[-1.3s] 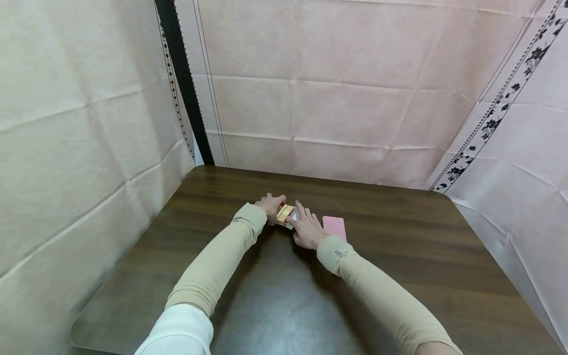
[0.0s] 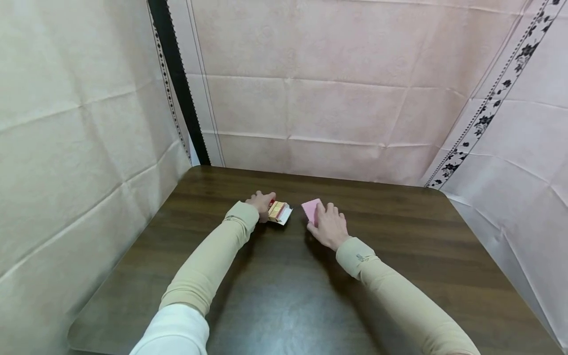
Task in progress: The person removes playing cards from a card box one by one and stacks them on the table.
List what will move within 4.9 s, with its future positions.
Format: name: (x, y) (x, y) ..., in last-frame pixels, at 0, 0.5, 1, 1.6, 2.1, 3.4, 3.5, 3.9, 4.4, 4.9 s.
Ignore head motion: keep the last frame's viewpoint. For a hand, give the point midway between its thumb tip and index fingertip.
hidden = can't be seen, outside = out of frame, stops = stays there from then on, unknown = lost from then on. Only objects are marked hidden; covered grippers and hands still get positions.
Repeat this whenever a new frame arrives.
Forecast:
pink-backed playing card: (312, 210) (328, 219) (331, 221) (331, 221) (331, 221) (331, 221) hidden hidden hidden hidden
pink-backed playing card: hidden hidden hidden hidden hidden (302, 216) (307, 213) (330, 216) (328, 219) (333, 221)
right hand: (312, 216) (327, 223) (324, 224) (302, 218) (290, 226) (302, 221) (307, 219) (326, 221) stops

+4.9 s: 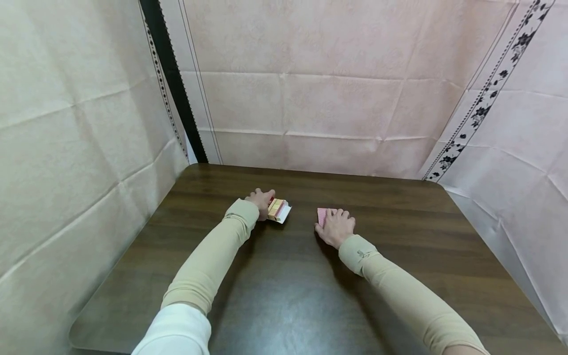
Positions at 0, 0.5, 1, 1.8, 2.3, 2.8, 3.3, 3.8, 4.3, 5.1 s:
pink-backed playing card: hidden hidden hidden (293, 206) (289, 213) (296, 212) (324, 207) (325, 213) (330, 215) (330, 215)
left hand: (267, 208) (269, 208) (273, 208) (272, 208) (272, 209) (269, 209) (269, 208) (269, 208) (270, 209) (280, 208)
right hand: (321, 219) (311, 212) (290, 215) (288, 216) (288, 220) (300, 218) (320, 216) (323, 219) (321, 216) (292, 220)

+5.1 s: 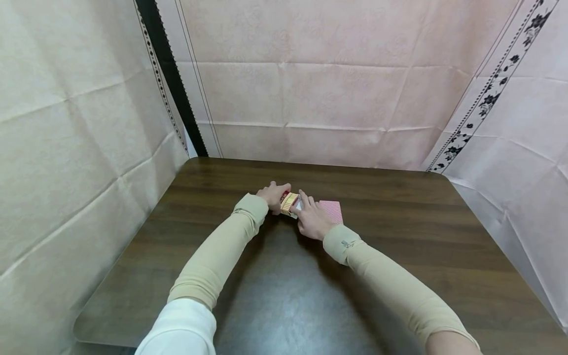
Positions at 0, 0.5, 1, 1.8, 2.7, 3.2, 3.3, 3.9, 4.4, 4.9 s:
pink-backed playing card: hidden (295, 205) (289, 207) (326, 203) (332, 210) stops
left hand: (280, 203) (275, 203) (270, 203) (269, 202) (272, 201) (276, 203) (277, 203) (279, 203) (274, 204) (267, 203)
right hand: (293, 215) (288, 214) (294, 213) (325, 207) (321, 210) (302, 206) (298, 209) (292, 215) (289, 213) (301, 212)

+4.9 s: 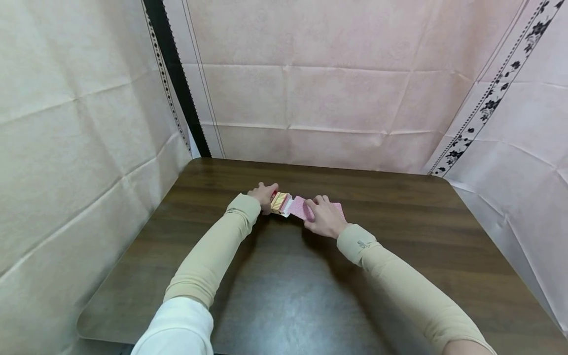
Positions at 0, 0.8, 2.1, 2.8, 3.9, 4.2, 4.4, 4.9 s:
pink-backed playing card: (300, 208) (328, 208) (335, 211) (335, 211) (335, 211) hidden hidden hidden
pink-backed playing card: hidden hidden hidden hidden (296, 207) (312, 204) (326, 201) (329, 207)
right hand: (303, 213) (328, 211) (295, 208) (292, 214) (299, 212) (314, 208) (324, 208) (326, 210)

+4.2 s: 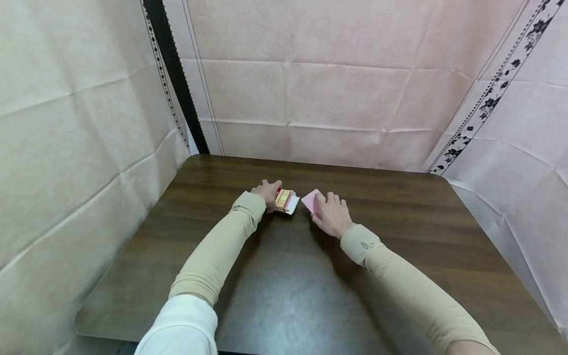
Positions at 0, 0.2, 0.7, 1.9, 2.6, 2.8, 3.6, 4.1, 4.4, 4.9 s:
pink-backed playing card: (311, 201) (325, 199) (328, 204) (335, 208) (335, 208) (335, 208) hidden hidden hidden hidden
pink-backed playing card: hidden hidden hidden hidden (302, 198) (302, 199) (304, 196) (330, 195) (330, 200) (332, 205)
right hand: (313, 206) (323, 206) (325, 208) (299, 209) (301, 208) (299, 208) (308, 204) (327, 205) (327, 208) (324, 209)

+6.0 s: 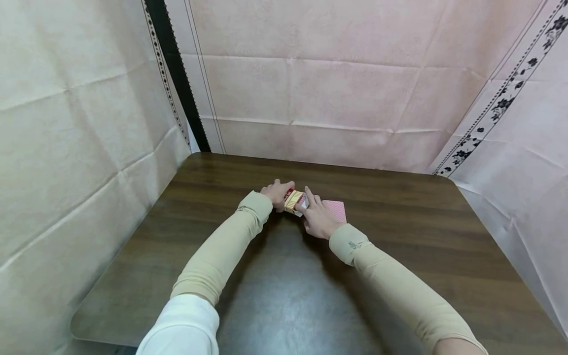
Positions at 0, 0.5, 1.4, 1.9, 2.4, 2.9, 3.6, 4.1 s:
pink-backed playing card: hidden (302, 204) (318, 202) (331, 208) (337, 210) stops
right hand: (298, 215) (300, 211) (319, 209) (330, 211) (327, 209) (300, 208) stops

